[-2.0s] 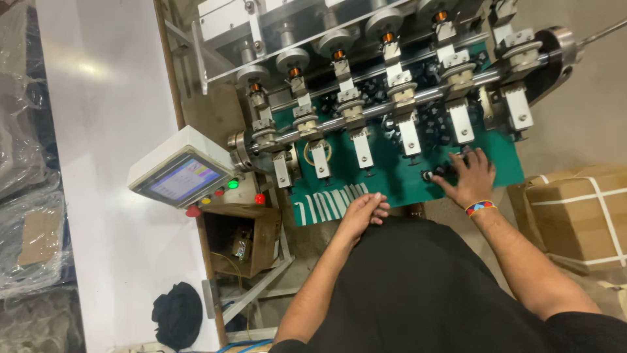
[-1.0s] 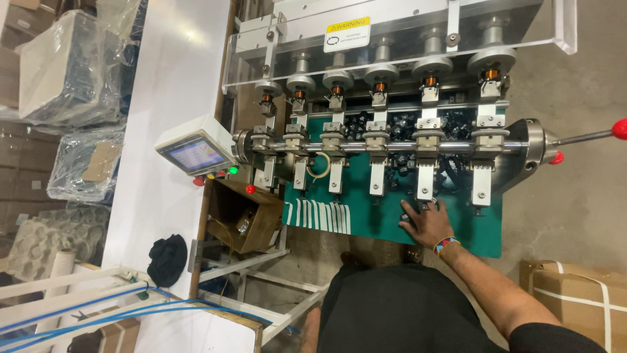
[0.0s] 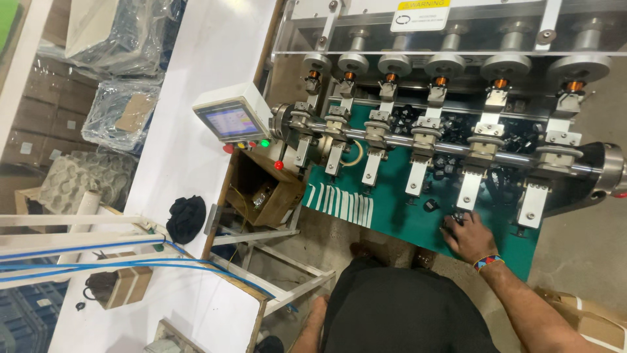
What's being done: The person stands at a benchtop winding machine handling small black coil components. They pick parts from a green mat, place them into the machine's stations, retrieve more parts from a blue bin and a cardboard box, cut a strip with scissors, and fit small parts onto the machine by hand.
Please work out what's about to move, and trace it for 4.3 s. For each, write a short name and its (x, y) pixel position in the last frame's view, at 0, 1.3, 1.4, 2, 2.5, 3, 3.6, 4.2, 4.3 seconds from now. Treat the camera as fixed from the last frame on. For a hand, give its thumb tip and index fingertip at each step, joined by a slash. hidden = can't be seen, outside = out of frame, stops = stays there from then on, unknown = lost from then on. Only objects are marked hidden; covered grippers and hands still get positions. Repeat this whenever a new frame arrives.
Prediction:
black cloth: (186, 219) (186, 219) (186, 219) (186, 219) (186, 219) (183, 215) (275, 247) (233, 270) (224, 264)
handful of small taped coils: (456, 219) (407, 223) (394, 231) (235, 311) (195, 310) stops
left hand: (344, 297)/(339, 296) (317, 307)/(316, 306) (309, 309)/(308, 308) (280, 305)/(281, 295) (260, 294)/(256, 281) (190, 224)/(178, 217) (222, 288)/(218, 252) (190, 268)/(209, 266) (181, 264)/(204, 262)
right hand: (443, 232)/(446, 217) (386, 213)/(388, 211) (371, 219)/(376, 219) (229, 321)/(226, 311) (189, 312)/(179, 298) (337, 279)/(347, 272) (267, 260)/(260, 246) (195, 288)/(201, 288) (194, 298)/(205, 291)

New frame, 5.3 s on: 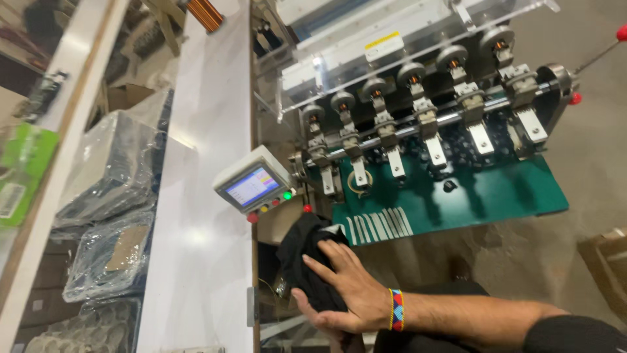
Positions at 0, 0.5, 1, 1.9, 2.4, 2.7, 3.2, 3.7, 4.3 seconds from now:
black cloth: (310, 257) (409, 244) (495, 199) (497, 195) (523, 194) (521, 202) (353, 234) (319, 251) (196, 329)
left hand: (294, 293)/(319, 249) (405, 244)/(413, 231) (386, 299)/(383, 304) (401, 323)/(404, 331) (402, 273)/(402, 274) (399, 260)/(402, 256) (345, 237)/(335, 224) (300, 252)/(311, 246) (217, 296)/(207, 298)
right hand: (320, 318)/(308, 260) (406, 224)/(402, 220) (476, 208)/(503, 181) (489, 187)/(494, 172) (518, 188)/(521, 171) (524, 183)/(536, 174) (352, 229)/(349, 228) (315, 261)/(319, 257) (438, 276)/(441, 273)

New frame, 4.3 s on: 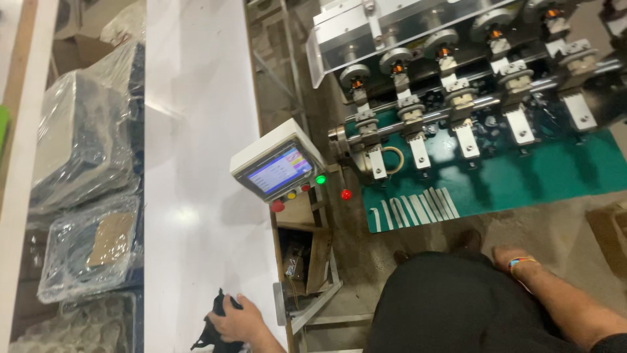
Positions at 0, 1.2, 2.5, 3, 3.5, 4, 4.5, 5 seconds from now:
left hand: (241, 293)/(229, 295) (458, 273)/(448, 263) outside outside outside outside outside outside
right hand: (489, 258)/(488, 253) (623, 345)/(622, 338) outside outside outside outside outside outside

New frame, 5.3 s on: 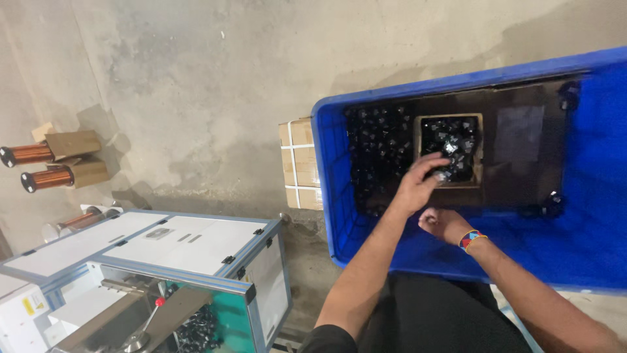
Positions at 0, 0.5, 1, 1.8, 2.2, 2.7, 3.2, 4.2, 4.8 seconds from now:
small open cardboard box: (449, 150) (449, 150) (449, 150) (449, 150) (449, 150) (445, 148) (461, 179) (249, 335) (243, 342)
handful of black plastic bobbins: hidden hidden (393, 183) (401, 199) (445, 161) hidden hidden hidden hidden
left hand: (434, 176)/(444, 161) (389, 166)/(353, 145) (399, 168)/(381, 162) (394, 188)/(391, 185) (429, 161)/(438, 145) (376, 214)/(382, 207) (389, 256)/(373, 223) outside/(259, 342) outside/(262, 337)
right hand: (416, 220)/(417, 216) (398, 166)/(410, 155) (395, 160)/(395, 161) (395, 185)/(392, 177) (459, 146)/(459, 130) (443, 148)/(456, 142) (467, 188)/(484, 196) (266, 326)/(285, 319) (255, 346)/(238, 318)

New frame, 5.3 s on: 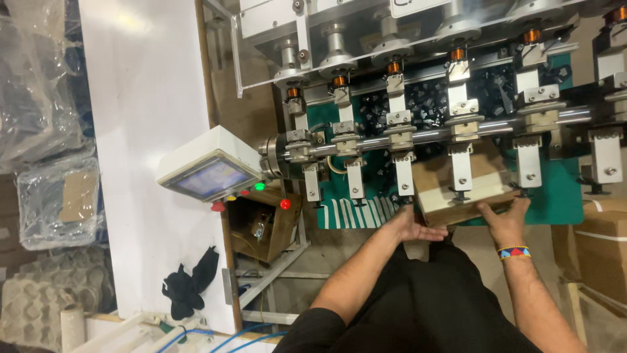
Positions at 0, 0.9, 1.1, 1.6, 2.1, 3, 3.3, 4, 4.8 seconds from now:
small open cardboard box: (462, 183) (466, 189) (465, 187) (464, 186) (514, 217) (546, 269) (543, 235) hidden hidden
left hand: (417, 187)/(445, 210) (400, 208)/(373, 173) (402, 190)/(386, 157) (397, 177)/(384, 144) (391, 218)/(389, 192) (441, 219)/(464, 196) (439, 221)/(462, 195) (429, 230)/(443, 214) (273, 179)/(287, 178)
right hand: (470, 203)/(507, 187) (475, 213)/(474, 202) (464, 214)/(483, 208) (464, 198)/(492, 201) (520, 241)/(520, 230) (578, 314)/(560, 278) (551, 268)/(575, 264) outside (625, 142)/outside

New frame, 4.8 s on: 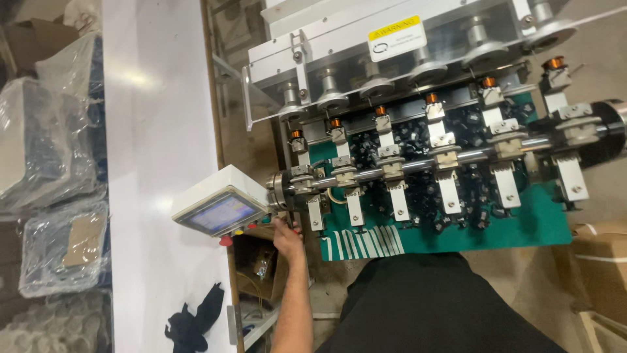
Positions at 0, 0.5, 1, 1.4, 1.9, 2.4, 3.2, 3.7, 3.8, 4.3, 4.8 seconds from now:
left hand: (276, 215)/(290, 213) (257, 222)/(276, 215) (254, 221)/(273, 211) (255, 213)/(275, 204) (303, 244)/(324, 239) (435, 238)/(393, 208) (403, 198)/(392, 181) (375, 220)/(349, 208) (369, 223)/(350, 211) (369, 196)/(359, 187) (411, 228)/(406, 217)
right hand: (586, 168)/(594, 156) (540, 139)/(548, 131) (540, 128)/(548, 121) (591, 128)/(598, 121) (538, 204)/(546, 193) (453, 238)/(466, 188) (426, 209)/(438, 178) (455, 233)/(448, 214) (454, 237)/(440, 221) (432, 215)/(421, 198) (465, 228)/(453, 209)

